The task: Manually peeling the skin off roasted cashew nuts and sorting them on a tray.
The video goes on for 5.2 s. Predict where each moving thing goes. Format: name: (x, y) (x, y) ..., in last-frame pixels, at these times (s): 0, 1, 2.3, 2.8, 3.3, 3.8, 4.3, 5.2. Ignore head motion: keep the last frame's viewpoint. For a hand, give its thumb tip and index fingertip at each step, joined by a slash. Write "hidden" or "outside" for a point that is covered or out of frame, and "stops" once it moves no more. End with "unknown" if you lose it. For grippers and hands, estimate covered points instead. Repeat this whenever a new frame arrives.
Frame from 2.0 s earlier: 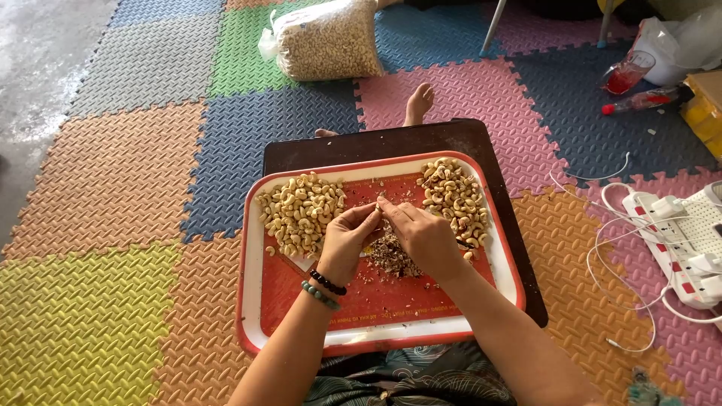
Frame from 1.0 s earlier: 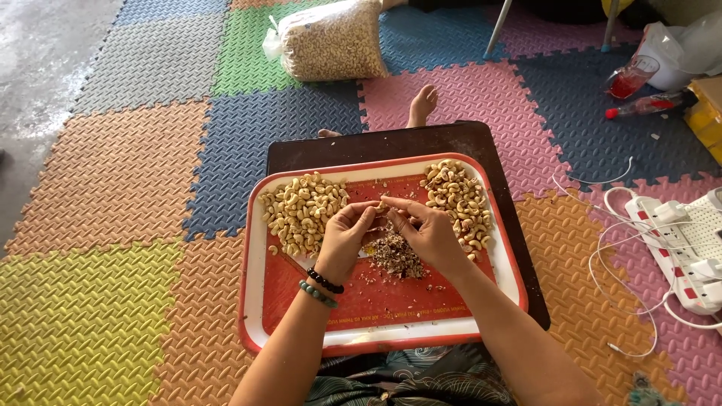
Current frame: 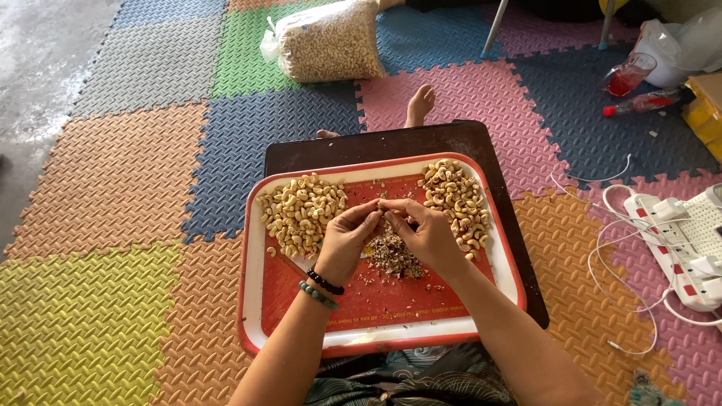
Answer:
cashew nut: (380, 209) (376, 209) (376, 213) (378, 209) (380, 209) (379, 212) (378, 208) (363, 209)
right hand: (384, 213)/(379, 202) (384, 218)/(377, 201) (383, 222)/(377, 204) (382, 222)/(376, 205) (392, 212)/(383, 199) (386, 216)/(378, 207) (388, 215)/(379, 202) (413, 207)/(405, 193)

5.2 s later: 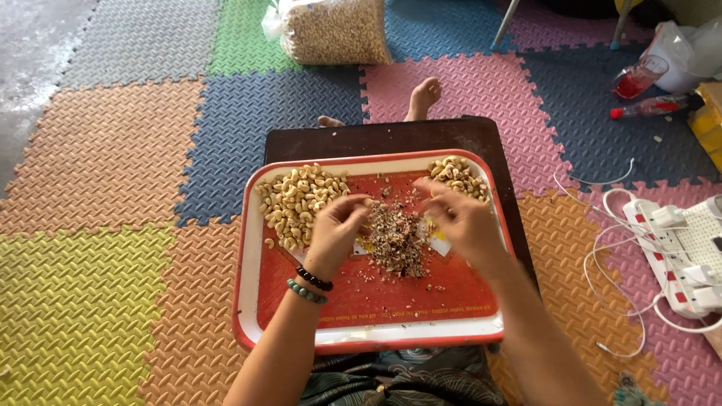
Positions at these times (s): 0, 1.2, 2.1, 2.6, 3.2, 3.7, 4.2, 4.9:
small black-handled knife: hidden (405, 196) (406, 192) (407, 214) (393, 208) (406, 210) hidden hidden
right hand: (423, 204)/(415, 189) (383, 218)/(389, 162) (383, 207)/(388, 152) (387, 209)/(379, 188) (387, 209)/(378, 191) (386, 208)/(377, 185) (391, 205)/(384, 195) (392, 205)/(382, 194)

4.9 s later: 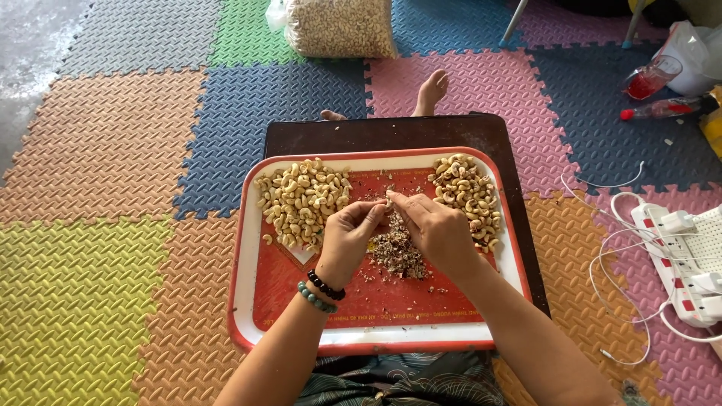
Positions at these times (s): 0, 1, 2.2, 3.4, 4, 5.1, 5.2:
left hand: (378, 207)/(384, 203) (387, 209)/(382, 187) (380, 211)/(380, 188) (378, 213)/(381, 194) (380, 215)/(381, 203) (381, 218)/(382, 206) (383, 219)/(384, 208)

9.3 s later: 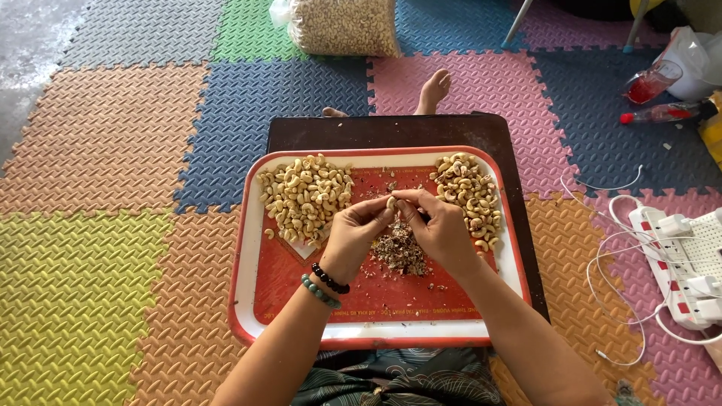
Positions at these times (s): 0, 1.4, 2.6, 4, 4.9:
left hand: (392, 212)/(391, 197) (386, 208)/(387, 196) (385, 209)/(386, 195) (378, 203)/(377, 194) (378, 203)/(379, 193)
right hand: (399, 203)/(393, 196) (405, 198)/(397, 180) (404, 201)/(415, 164) (396, 210)/(388, 195) (395, 211)/(388, 197)

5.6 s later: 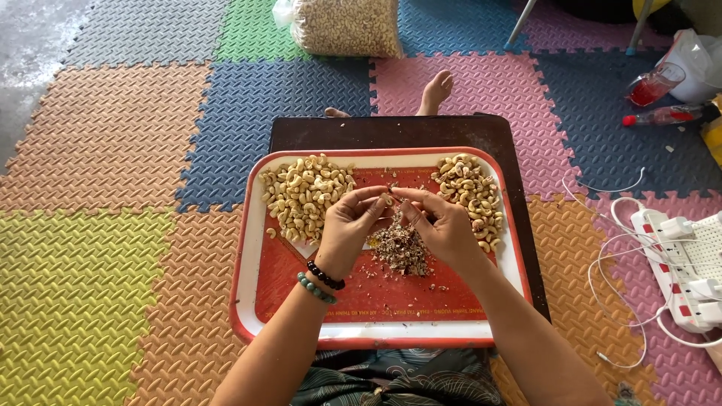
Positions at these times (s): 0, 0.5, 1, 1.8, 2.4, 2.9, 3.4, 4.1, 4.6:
small black-handled knife: (425, 213) (420, 219) (425, 214) (457, 189) (430, 201) (434, 208) (421, 215) stops
cashew nut: hidden hidden hidden hidden (403, 203) (401, 207) (389, 200) stops
left hand: (382, 201)/(383, 189) (375, 202)/(380, 190) (380, 206)/(386, 198) (317, 182)/(323, 163) (393, 213)/(397, 196) (388, 206)/(393, 197) stops
right hand: (403, 206)/(394, 192) (397, 215)/(389, 197) (403, 208)/(395, 192) (446, 197)/(447, 155) (408, 208)/(421, 166) (414, 197)/(414, 171) (400, 209)/(392, 194) stops

